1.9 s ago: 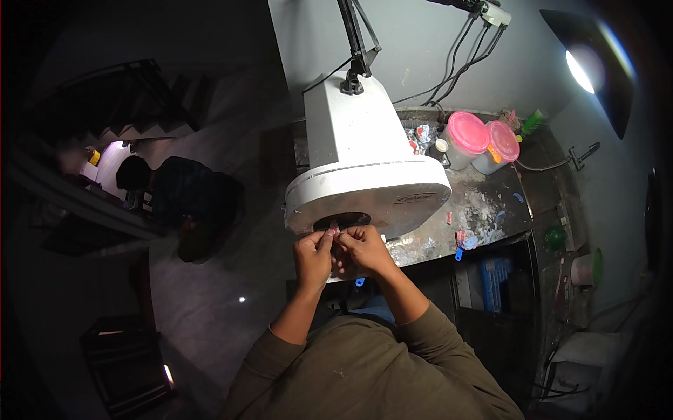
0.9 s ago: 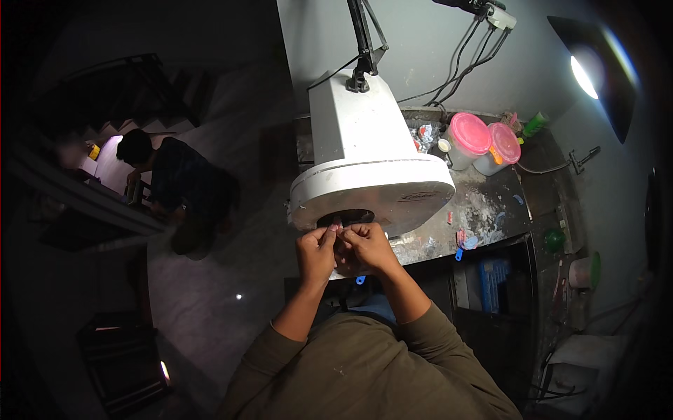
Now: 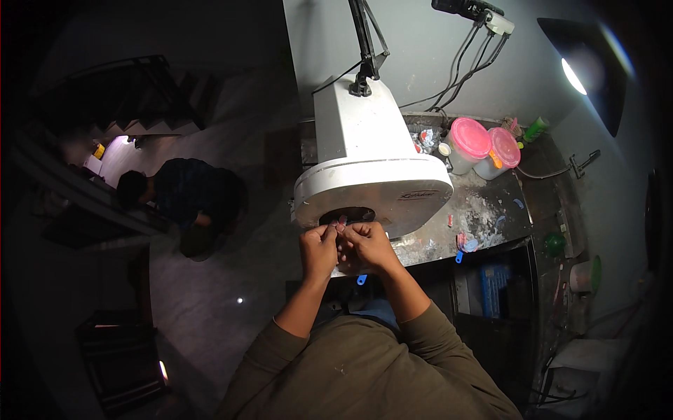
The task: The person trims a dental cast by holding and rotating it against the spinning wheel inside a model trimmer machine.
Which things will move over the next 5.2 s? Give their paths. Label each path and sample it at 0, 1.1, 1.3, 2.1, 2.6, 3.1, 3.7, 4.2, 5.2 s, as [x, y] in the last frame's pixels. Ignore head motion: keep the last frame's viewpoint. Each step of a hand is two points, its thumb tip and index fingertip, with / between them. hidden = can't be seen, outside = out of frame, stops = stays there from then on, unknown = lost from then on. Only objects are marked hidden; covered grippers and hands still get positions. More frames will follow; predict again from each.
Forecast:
small pink denture piece: [341, 227] [461, 225] stops
blue dental cast with red plate: [427, 138] [427, 138] [427, 138] [450, 136] [470, 135] [347, 239] [335, 236] stops
left hand: [336, 220]/[345, 234] [317, 234]/[323, 238] [317, 237]/[324, 240] [305, 242]/[314, 246] [317, 241]/[326, 245] [315, 250]/[315, 239] [333, 258]/[327, 242] stops
right hand: [338, 226]/[341, 243] [437, 241]/[435, 251] [416, 267]/[415, 275] [416, 143]/[419, 136] [468, 150]/[467, 146] [360, 260]/[354, 243] [353, 250]/[353, 229] stops

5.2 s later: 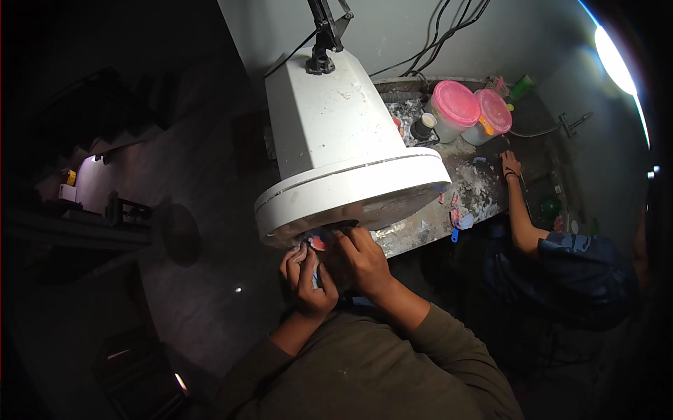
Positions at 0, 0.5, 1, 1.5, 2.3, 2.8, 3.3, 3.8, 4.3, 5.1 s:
blue dental cast with red plate: [317, 241] [316, 240] [315, 240] [316, 237] [321, 248] [329, 249] stops
right hand: [339, 253]/[336, 231] [340, 254]/[336, 232] [338, 253]/[335, 230] [333, 255]/[331, 233] [338, 275]/[332, 259] [343, 275]/[336, 263] [343, 274]/[337, 262] [333, 275]/[328, 264] stops

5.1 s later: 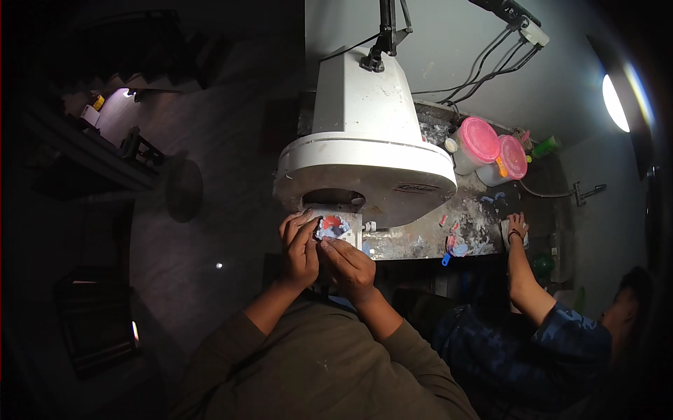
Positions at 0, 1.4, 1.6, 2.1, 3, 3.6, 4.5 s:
blue dental cast with red plate: [333, 226] [325, 223] [326, 223] [326, 215] stops
right hand: [325, 257]/[325, 243] [342, 242]/[337, 225] [341, 238]/[339, 220] [340, 230]/[345, 212] [343, 230]/[345, 211] [343, 230]/[347, 212] [345, 228]/[347, 217]

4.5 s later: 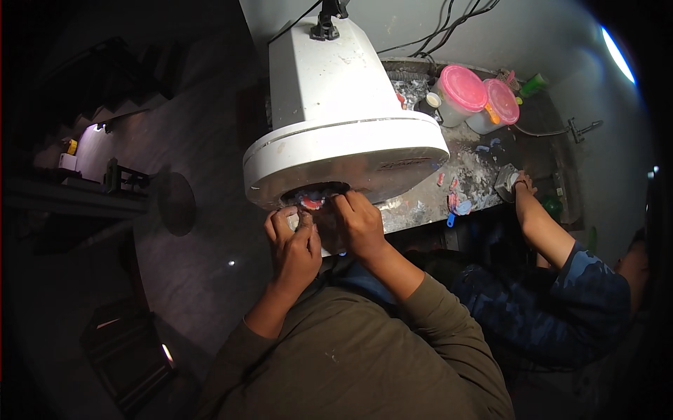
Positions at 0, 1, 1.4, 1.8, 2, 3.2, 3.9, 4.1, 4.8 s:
blue dental cast with red plate: [311, 199] [312, 199] [313, 199] [309, 211] [307, 219] [304, 231] [310, 226] [314, 229] [323, 210]
left hand: [312, 229]/[309, 212] [311, 229]/[309, 210] [312, 230]/[303, 207] [308, 239]/[294, 211] [308, 245]/[296, 212] [318, 252]/[299, 217] [291, 228]/[291, 217] [294, 222]/[295, 215] [320, 229]/[308, 214]
right hand: [336, 214]/[336, 202] [335, 212]/[335, 202] [338, 211]/[337, 191] [324, 230]/[327, 222] [322, 240]/[325, 232] [325, 261]/[318, 248] [320, 246]/[324, 217] [314, 254]/[319, 217] [326, 226]/[336, 206]

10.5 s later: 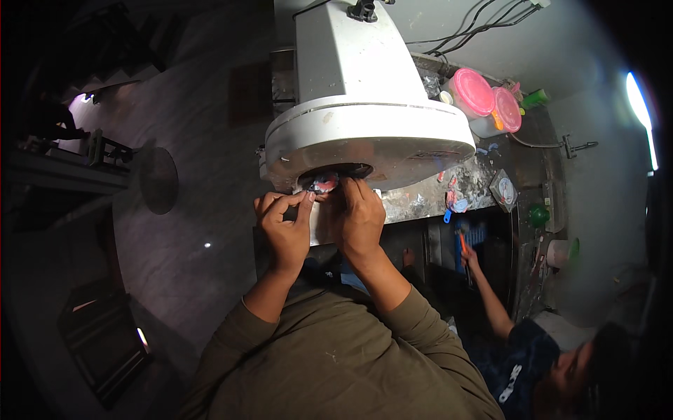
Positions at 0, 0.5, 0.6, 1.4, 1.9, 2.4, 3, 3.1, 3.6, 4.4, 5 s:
blue dental cast with red plate: [326, 184] [323, 183] [323, 183] [321, 184] [321, 186] [318, 179] [318, 179] [318, 179] [316, 179] [313, 179] [308, 179]
left hand: [309, 196]/[304, 194] [306, 193]/[302, 192] [306, 192]/[301, 192] [302, 191]/[296, 187] [313, 193]/[300, 187] [309, 192]/[298, 182] [309, 191]/[299, 181] [309, 191]/[299, 181] [310, 189]/[300, 183] [306, 186]/[297, 182] [300, 185]/[291, 180]
right hand: [338, 196]/[342, 180] [327, 194]/[339, 184] [326, 194]/[338, 186] [322, 200]/[340, 191] [332, 187]/[336, 190] [332, 181]/[335, 178] [333, 179]/[335, 179] [333, 179]/[335, 179] [333, 178]/[336, 179] [330, 179]/[333, 180] [326, 179]/[329, 180]

